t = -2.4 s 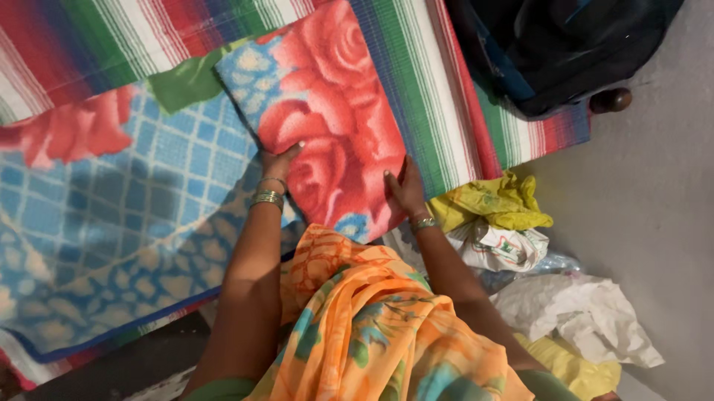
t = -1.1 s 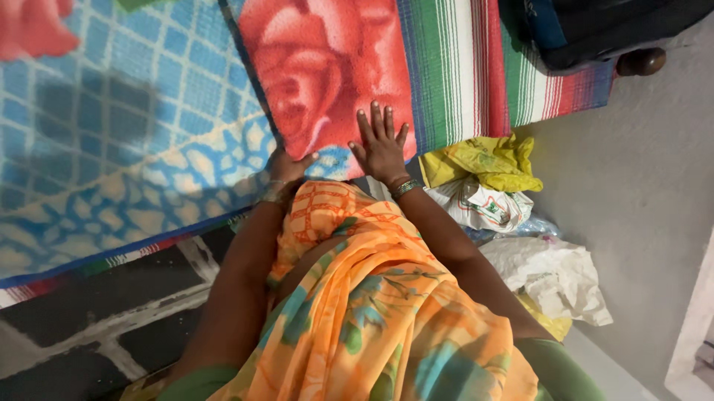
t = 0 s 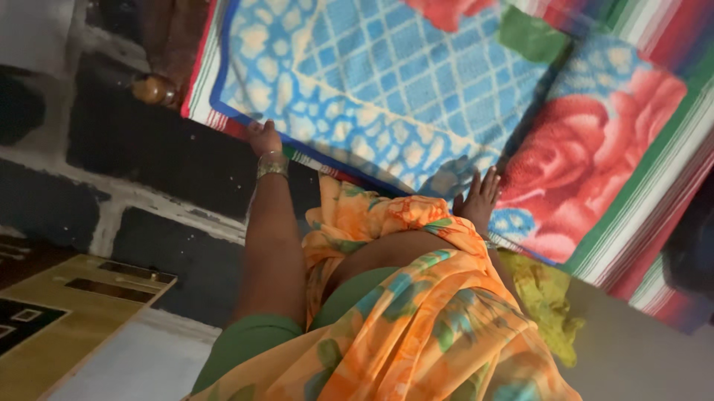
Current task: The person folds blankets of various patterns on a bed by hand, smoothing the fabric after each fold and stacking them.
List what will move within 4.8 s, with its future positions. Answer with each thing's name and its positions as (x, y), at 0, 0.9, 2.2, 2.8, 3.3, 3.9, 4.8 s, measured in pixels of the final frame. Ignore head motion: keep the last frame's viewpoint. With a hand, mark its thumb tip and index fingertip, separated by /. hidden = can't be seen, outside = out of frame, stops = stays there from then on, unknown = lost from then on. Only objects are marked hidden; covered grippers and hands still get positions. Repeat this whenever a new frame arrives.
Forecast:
blue and pink floral blanket: (452, 100) (432, 106) (493, 125) (504, 124) (491, 130) (440, 108) (487, 119)
left hand: (270, 112)/(257, 111) (269, 92)/(277, 88) (430, 128)/(418, 97) (441, 118)/(448, 100) (373, 95)/(373, 77) (236, 107)/(242, 101) (406, 176)/(419, 160)
right hand: (460, 196)/(478, 172) (446, 179)/(456, 155) (422, 140)/(421, 129) (439, 129)/(439, 101) (437, 133)/(436, 97) (441, 145)/(436, 128) (422, 185)/(420, 182)

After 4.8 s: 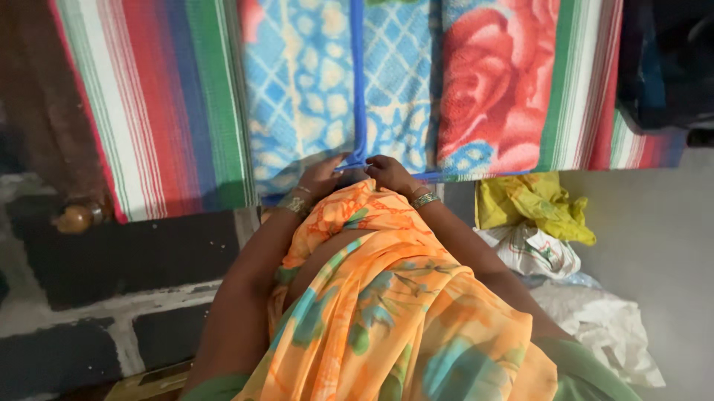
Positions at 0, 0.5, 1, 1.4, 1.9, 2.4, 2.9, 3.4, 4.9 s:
blue and pink floral blanket: (390, 78) (395, 89) (395, 90) (394, 95) (395, 96) (403, 99) (398, 99) (387, 89) (406, 72)
left hand: (347, 170)/(351, 149) (335, 173)/(339, 148) (339, 190)/(348, 166) (295, 164)/(289, 145) (279, 142)/(250, 131) (266, 142)/(259, 146) (263, 129)/(251, 121) (254, 70)/(234, 66) (357, 86)/(329, 53)
right hand: (368, 169)/(367, 165) (366, 115)/(349, 132) (359, 120)/(360, 107) (362, 136)/(364, 127) (356, 131)/(368, 125) (353, 139)/(370, 123) (351, 143)/(363, 127) (344, 145)/(354, 131) (342, 135)/(361, 90)

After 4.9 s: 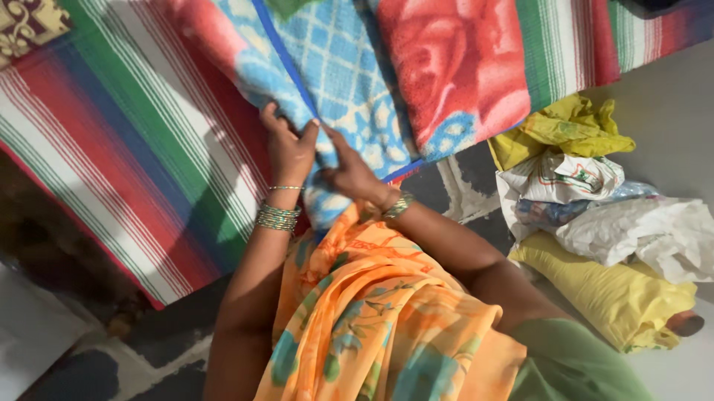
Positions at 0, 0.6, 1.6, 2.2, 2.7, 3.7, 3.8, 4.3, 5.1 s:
blue and pink floral blanket: (363, 78) (362, 74) (368, 59) (378, 54) (410, 42) (397, 54) stops
left hand: (316, 121)/(277, 100) (316, 131)/(298, 113) (277, 137)/(274, 138) (294, 146)/(293, 158) (281, 161)/(289, 163) (356, 129)/(328, 119) (349, 127)/(319, 117) (349, 131)/(316, 126) (366, 113)/(337, 103)
right hand: (321, 171)/(321, 122) (377, 142)/(383, 124) (391, 103)/(386, 73) (401, 94)/(405, 52) (578, 13)/outside (467, 105)/(479, 63) (475, 103)/(482, 62) (471, 107)/(476, 67) (471, 101)/(475, 57)

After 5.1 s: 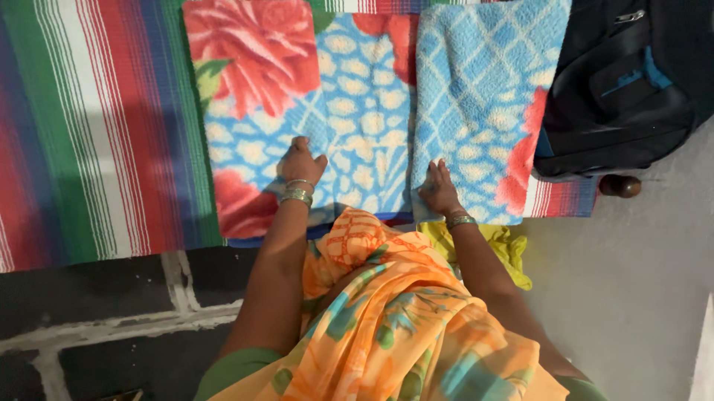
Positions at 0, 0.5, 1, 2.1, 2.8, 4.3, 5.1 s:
blue and pink floral blanket: (374, 117) (374, 117) (374, 117) (409, 123) (357, 110) (291, 113) (300, 110)
left hand: (325, 159)/(304, 139) (316, 188)/(295, 151) (335, 196)/(342, 180) (346, 209)/(348, 202) (341, 196)/(339, 191) (324, 153)/(312, 146) (346, 163)/(321, 130)
right hand: (416, 190)/(431, 157) (417, 189)/(431, 157) (478, 171)/(491, 155) (503, 153)/(517, 133) (386, 170)/(384, 145) (343, 174)/(351, 137) (333, 89)/(351, 56)

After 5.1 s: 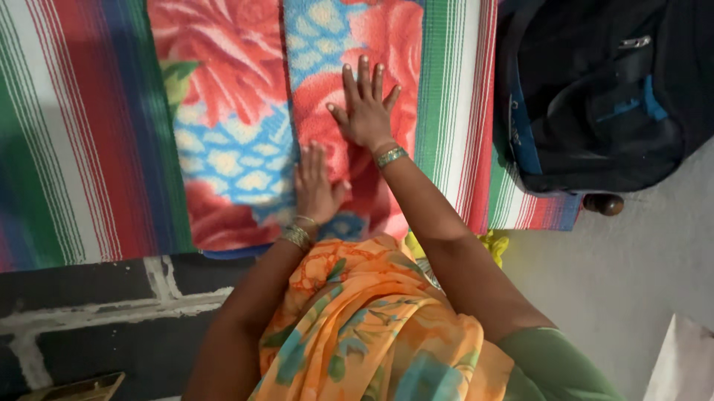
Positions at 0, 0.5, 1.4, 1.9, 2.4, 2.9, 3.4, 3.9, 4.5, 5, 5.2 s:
blue and pink floral blanket: (290, 123) (276, 126) (291, 139) (310, 158) (325, 138) (323, 135) (300, 125) (282, 129) (277, 127) (286, 132) (326, 128)
left hand: (344, 185)/(316, 150) (359, 209)/(337, 168) (351, 211)/(337, 169) (255, 228)/(218, 203) (243, 193)/(240, 187) (216, 192)/(213, 174) (206, 145)/(177, 130) (166, 119)/(150, 117) (183, 172)/(176, 153) (214, 167)/(205, 137) (293, 171)/(285, 126)
right hand: (329, 107)/(349, 68) (327, 96)/(345, 54) (359, 191)/(366, 162) (380, 217)/(389, 191) (337, 226)/(346, 196) (331, 222)/(343, 192) (321, 225)/(332, 194) (316, 246)/(323, 213) (323, 240)/(325, 205) (320, 241)/(323, 202) (322, 229)/(322, 194)

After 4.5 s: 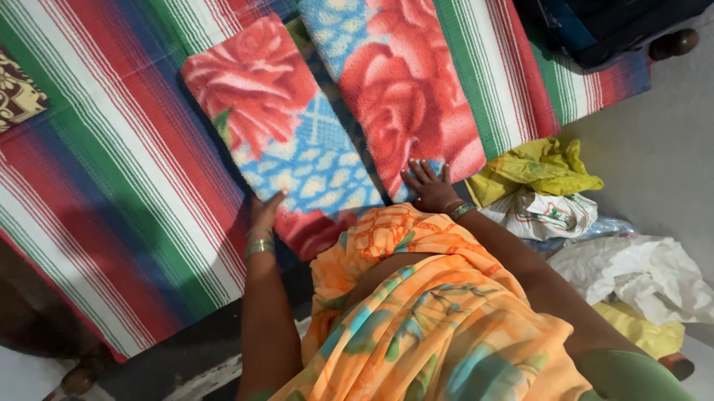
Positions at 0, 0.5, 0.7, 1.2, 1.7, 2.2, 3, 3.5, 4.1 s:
blue and pink floral blanket: (337, 123) (349, 111) (381, 81) (394, 52) (406, 37) (401, 26) (374, 96) (351, 125) (355, 146)
left hand: (284, 190)/(272, 179) (308, 163)/(292, 142) (370, 131)/(349, 96) (438, 92)/(408, 50) (412, 115)/(384, 74) (432, 114)/(417, 65) (465, 129)/(446, 87) (425, 134)/(417, 104) (417, 151)/(421, 133)
right hand: (416, 204)/(404, 172) (414, 204)/(401, 169) (411, 194)/(397, 165) (415, 172)/(399, 158) (384, 63)/(378, 16) (347, 46)/(341, 29) (446, 90)/(419, 104) (433, 151)/(421, 147) (439, 184)/(439, 158)

